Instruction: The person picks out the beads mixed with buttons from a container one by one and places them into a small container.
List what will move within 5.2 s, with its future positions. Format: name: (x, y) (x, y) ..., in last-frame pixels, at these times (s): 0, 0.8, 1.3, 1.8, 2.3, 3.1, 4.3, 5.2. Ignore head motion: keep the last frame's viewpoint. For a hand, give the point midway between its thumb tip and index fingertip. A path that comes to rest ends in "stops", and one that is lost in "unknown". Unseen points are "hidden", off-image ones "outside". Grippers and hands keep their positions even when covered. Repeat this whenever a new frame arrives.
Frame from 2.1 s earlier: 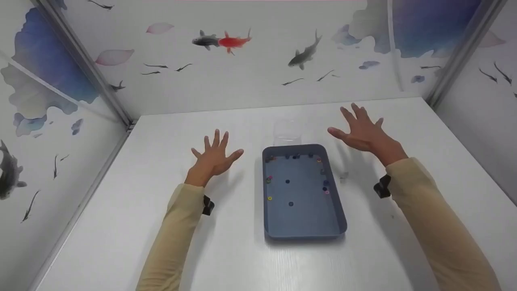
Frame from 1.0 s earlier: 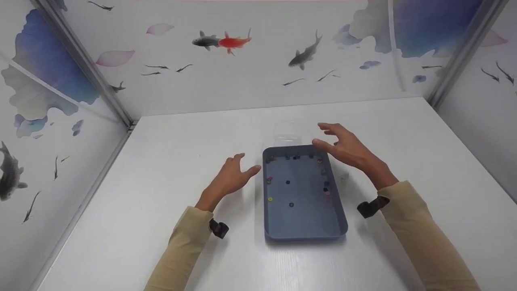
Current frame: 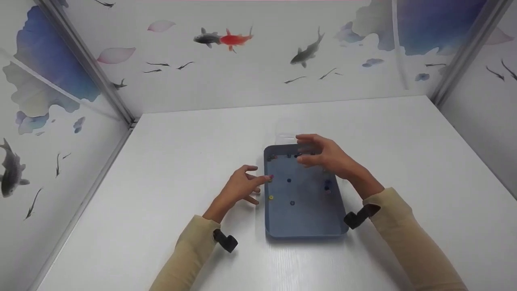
small yellow-green bead: (269, 180) (269, 180) (269, 180) hidden hidden hidden hidden (272, 160)
right hand: (299, 150) (288, 161) (282, 164) (276, 166) (274, 169) (272, 178) (274, 179) (277, 161)

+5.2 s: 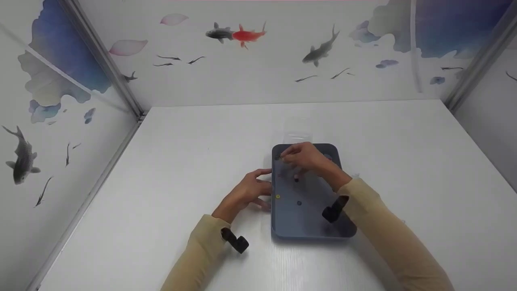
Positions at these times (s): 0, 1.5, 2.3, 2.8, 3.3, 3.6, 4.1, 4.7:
small yellow-green bead: (280, 158) (295, 132) (301, 134) hidden hidden hidden hidden (289, 134)
right hand: (286, 160) (299, 132) (305, 131) (304, 131) (296, 132) (293, 134) (288, 142) (284, 149)

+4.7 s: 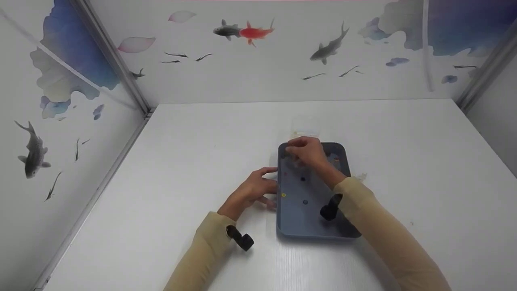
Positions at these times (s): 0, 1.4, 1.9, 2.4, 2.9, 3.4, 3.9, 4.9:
small dark green bead: hidden hidden hidden hidden hidden (283, 157) (283, 154) (289, 142)
right hand: (291, 148) (288, 155) (286, 157) (287, 156) (287, 157) (287, 158) (288, 156) (292, 143)

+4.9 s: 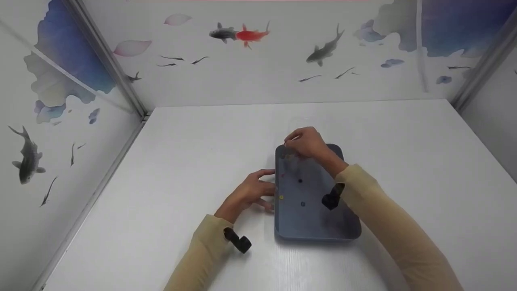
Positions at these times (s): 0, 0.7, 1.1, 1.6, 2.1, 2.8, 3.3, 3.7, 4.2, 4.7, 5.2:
small dark green bead: (285, 145) (295, 133) (303, 132) (306, 132) (307, 133) (297, 136) stops
right hand: (289, 145) (299, 134) (306, 132) (309, 131) (309, 131) (310, 133) (307, 134) (303, 134) (298, 138) (294, 144) (292, 151)

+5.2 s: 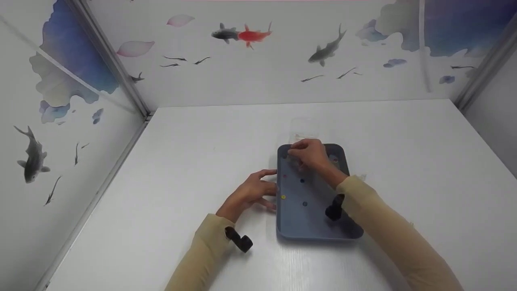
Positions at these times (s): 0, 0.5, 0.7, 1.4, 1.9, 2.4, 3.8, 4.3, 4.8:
small olive-brown bead: (284, 156) (284, 156) (284, 156) (285, 157) (285, 157) (284, 157) (283, 152) (286, 145) (290, 141)

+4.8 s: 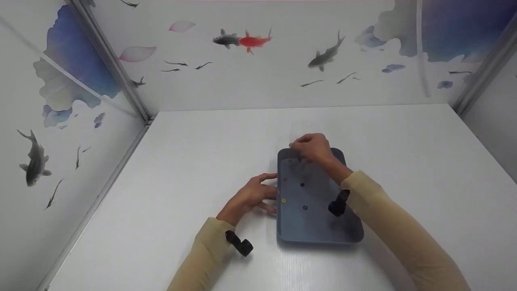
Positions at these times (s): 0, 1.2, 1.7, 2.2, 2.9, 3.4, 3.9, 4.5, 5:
small olive-brown bead: (290, 145) (309, 133) (310, 137) (306, 145) hidden hidden hidden hidden hidden
right hand: (297, 146) (313, 134) (315, 136) (315, 137) (309, 143) (307, 150) (305, 155) stops

